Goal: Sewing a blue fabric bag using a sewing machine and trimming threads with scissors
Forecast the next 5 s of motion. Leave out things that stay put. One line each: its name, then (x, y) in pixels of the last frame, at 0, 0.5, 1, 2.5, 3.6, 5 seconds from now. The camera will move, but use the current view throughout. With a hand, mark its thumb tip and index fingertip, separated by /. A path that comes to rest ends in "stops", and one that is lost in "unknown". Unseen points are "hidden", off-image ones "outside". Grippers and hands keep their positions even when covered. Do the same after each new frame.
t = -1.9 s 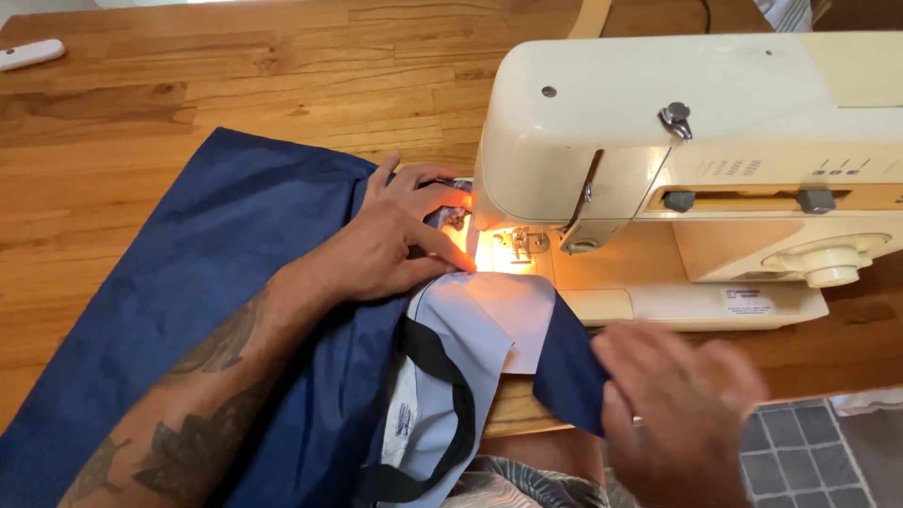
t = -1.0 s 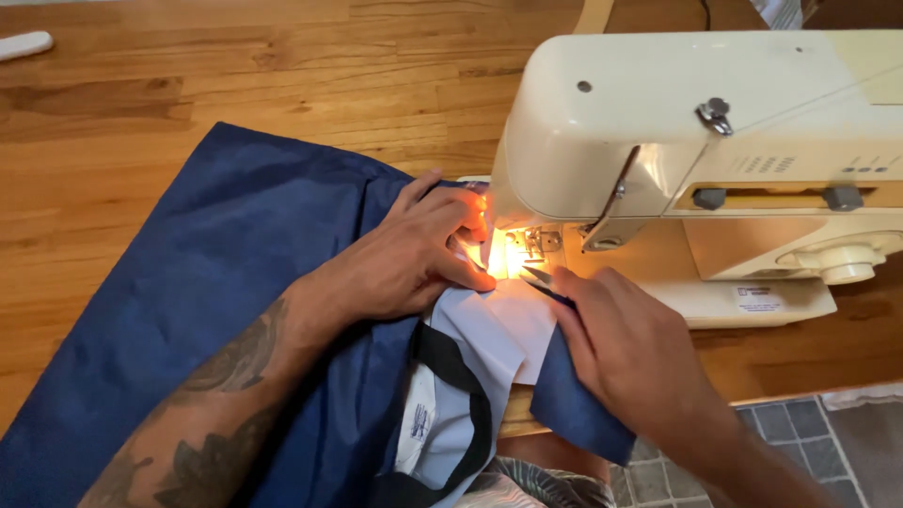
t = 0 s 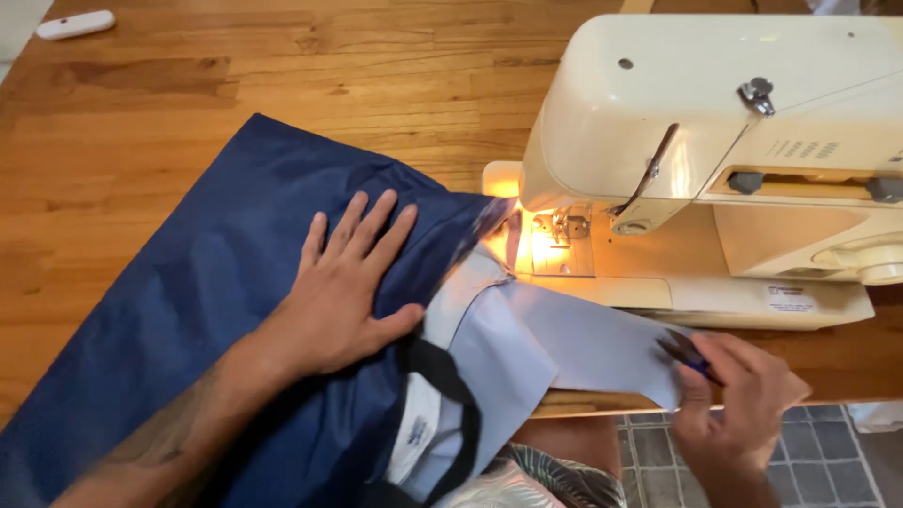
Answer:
navy blue fabric bag: (275, 317) (179, 380) (132, 400) (185, 349) (191, 327) (155, 396)
dark blue thread snips: (693, 358) (693, 366) (693, 379) (697, 352) (504, 388) (688, 363)
left hand: (419, 312)/(412, 211) (273, 335)/(304, 328) (231, 385)/(225, 405) (423, 431)/(442, 415) (420, 426)/(443, 407) (266, 353)/(320, 309)
right hand: (686, 363)/(702, 337) (651, 361)/(647, 337) (411, 405)/(397, 366) (711, 364)/(708, 337) (529, 407)/(500, 375) (426, 385)/(405, 351)

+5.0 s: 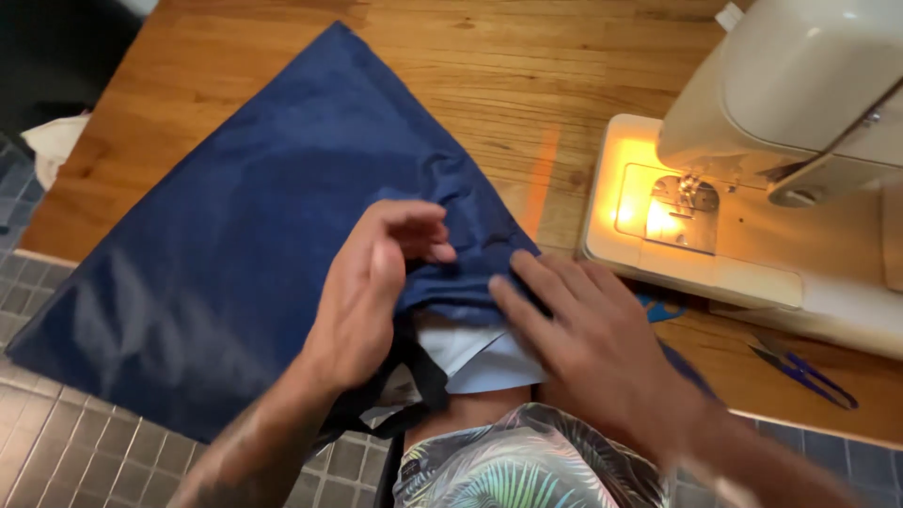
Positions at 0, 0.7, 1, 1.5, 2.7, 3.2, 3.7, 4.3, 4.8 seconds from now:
navy blue fabric bag: (289, 261) (250, 217) (283, 161) (265, 164) (269, 169) (251, 174) (237, 184) (255, 184) (259, 178)
left hand: (390, 244)/(436, 221) (192, 332)/(183, 227) (157, 214)/(155, 116) (319, 258)/(305, 253) (461, 284)/(453, 273) (419, 278)/(435, 281) (414, 315)/(435, 291) (448, 300)/(450, 290) (451, 291)/(454, 284)
right hand: (516, 320)/(502, 283) (523, 132)/(517, 129) (505, 166)/(498, 155) (507, 231)/(505, 204) (527, 295)/(526, 296) (481, 268)/(449, 264) (476, 310)/(467, 296) (490, 327)/(505, 323) (529, 289)/(519, 263)

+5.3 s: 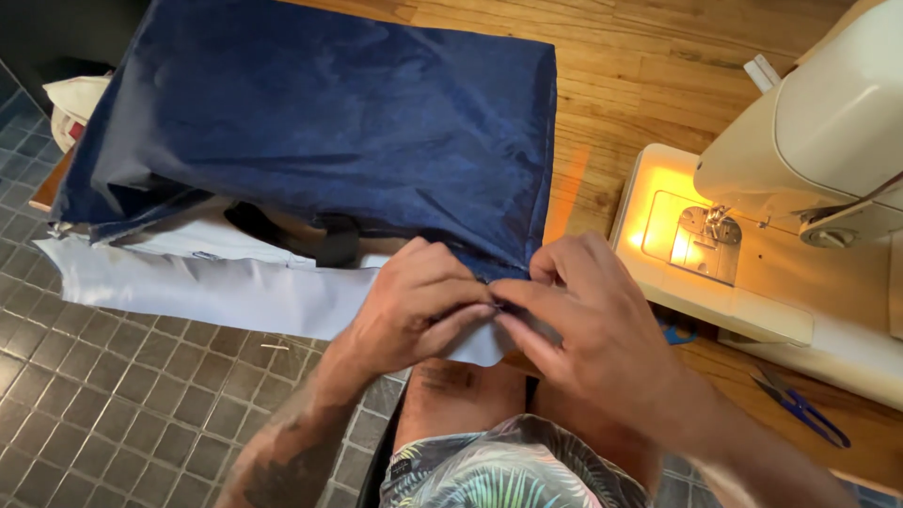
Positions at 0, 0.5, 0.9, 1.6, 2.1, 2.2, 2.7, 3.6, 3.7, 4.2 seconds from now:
navy blue fabric bag: (325, 158) (314, 167) (315, 167) (330, 164) (336, 146) (337, 149) (342, 163) (330, 158) (330, 157) (323, 153)
left hand: (490, 311)/(493, 298) (466, 346)/(486, 304) (483, 310)/(487, 294) (507, 319)/(508, 314) (499, 285)/(496, 283) (500, 280)/(496, 279) (508, 302)/(502, 300) (496, 317)/(509, 305) (498, 316)/(508, 306) (475, 332)/(494, 300)
right hand: (496, 316)/(500, 290) (489, 327)/(493, 303) (509, 305)/(512, 304) (596, 385)/(557, 295) (528, 97)/(518, 127) (540, 102)/(530, 127) (602, 457)/(620, 459) (523, 323)/(525, 304) (526, 323)/(522, 302) (519, 324)/(530, 305)

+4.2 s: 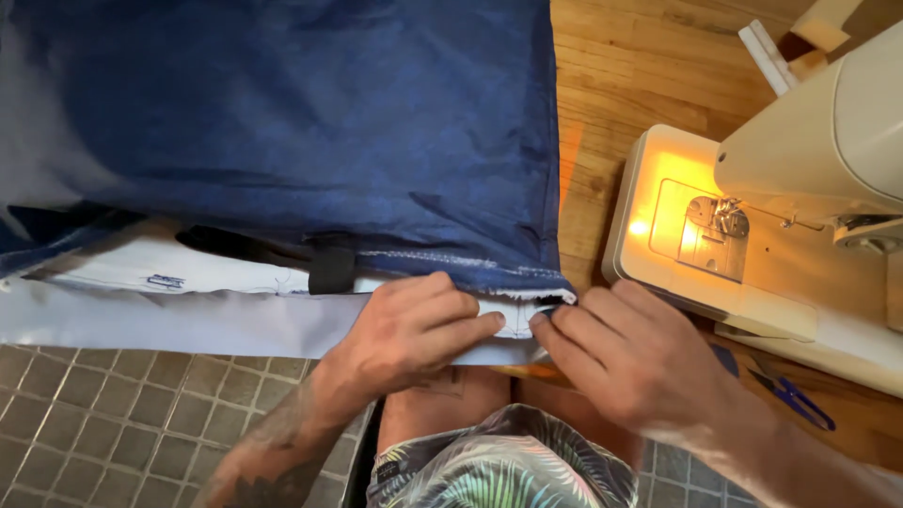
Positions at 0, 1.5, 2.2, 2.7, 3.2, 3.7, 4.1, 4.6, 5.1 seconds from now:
navy blue fabric bag: (282, 152) (262, 126) (242, 137) (279, 137) (261, 139) (283, 125) (277, 123) (373, 97) (412, 74)
left hand: (482, 363)/(498, 319) (332, 253)/(334, 256) (377, 291)/(389, 276) (532, 259)/(534, 251) (485, 263)/(510, 191) (520, 263)/(521, 254) (551, 186)/(546, 182) (598, 192)/(585, 183) (613, 221)/(596, 218)
right hand: (530, 349)/(540, 324) (547, 246)/(553, 254) (579, 228)/(561, 222) (579, 245)/(567, 234) (553, 223)/(559, 226) (599, 241)/(561, 220) (610, 112)/(620, 93) (610, 228)/(600, 235) (593, 217)/(619, 192)

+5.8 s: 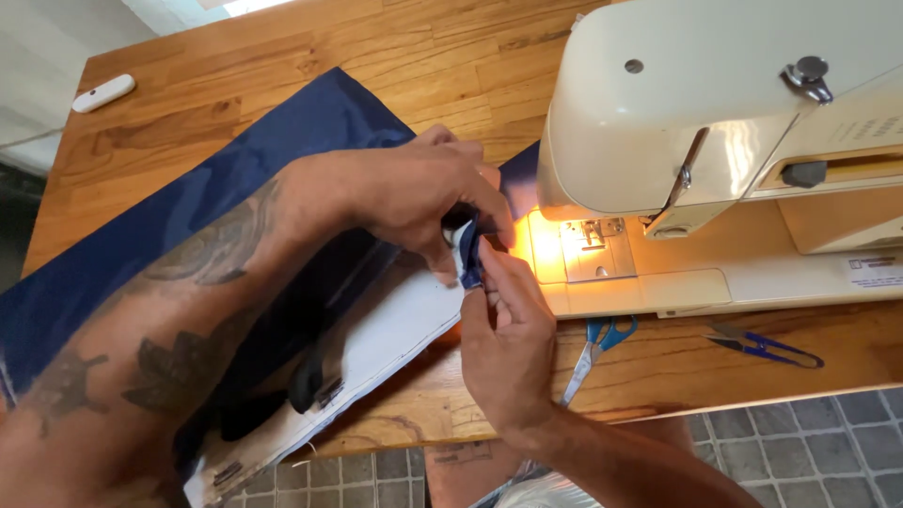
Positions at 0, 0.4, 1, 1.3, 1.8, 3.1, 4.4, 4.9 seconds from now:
navy blue fabric bag: (275, 289) (274, 301) (273, 311) (246, 224) (275, 307) (367, 299) (427, 356) (386, 307)
left hand: (446, 289)/(499, 249) (448, 245)/(440, 224) (450, 243)/(497, 262) (484, 285)/(481, 252) (476, 260)/(482, 259) (522, 215)/(512, 205) (579, 203)/(583, 185) (543, 275)/(517, 234)
right hand: (477, 290)/(477, 243) (476, 290)/(488, 260) (490, 291)/(488, 260) (489, 291)/(496, 278) (489, 289)/(516, 275) (532, 319)/(517, 317) (639, 324)/(594, 316) (638, 313)/(596, 314)

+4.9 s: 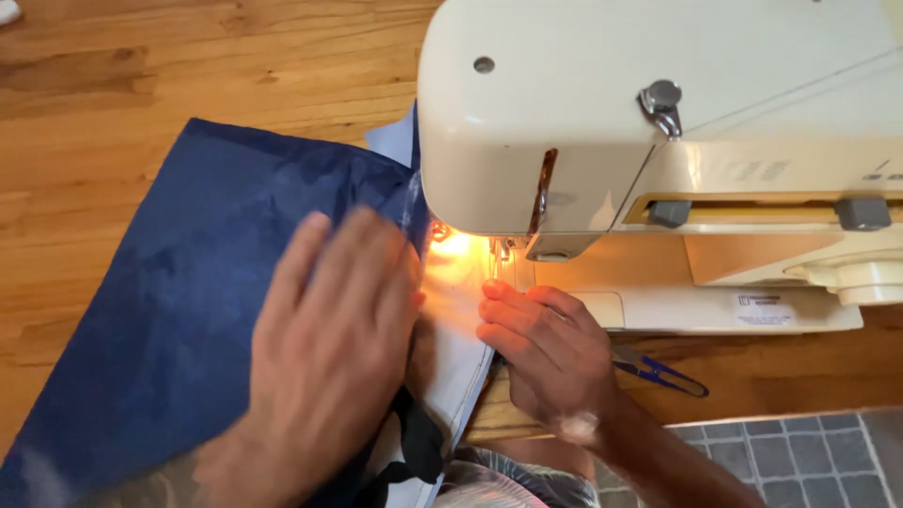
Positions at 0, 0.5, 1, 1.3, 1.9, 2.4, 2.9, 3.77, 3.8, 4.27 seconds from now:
navy blue fabric bag: (233, 310) (243, 296) (241, 295) (239, 293) (236, 286) (240, 282) (239, 300) (240, 287) (239, 288) (231, 290)
left hand: (421, 290)/(401, 241) (451, 304)/(470, 267) (447, 310)/(486, 270) (449, 310)/(483, 274) (445, 298)/(486, 261) (442, 299)/(480, 267) (444, 316)/(478, 287) (447, 320)/(478, 288) (447, 320)/(477, 288) (439, 316)/(485, 284)
right hand: (518, 341)/(482, 335) (514, 334)/(485, 326) (512, 348)/(484, 339) (513, 349)/(484, 336) (506, 331)/(482, 320) (493, 332)/(478, 324) (491, 362)/(480, 346) (491, 355)/(480, 346) (490, 354)/(480, 346) (681, 246)/(644, 239)

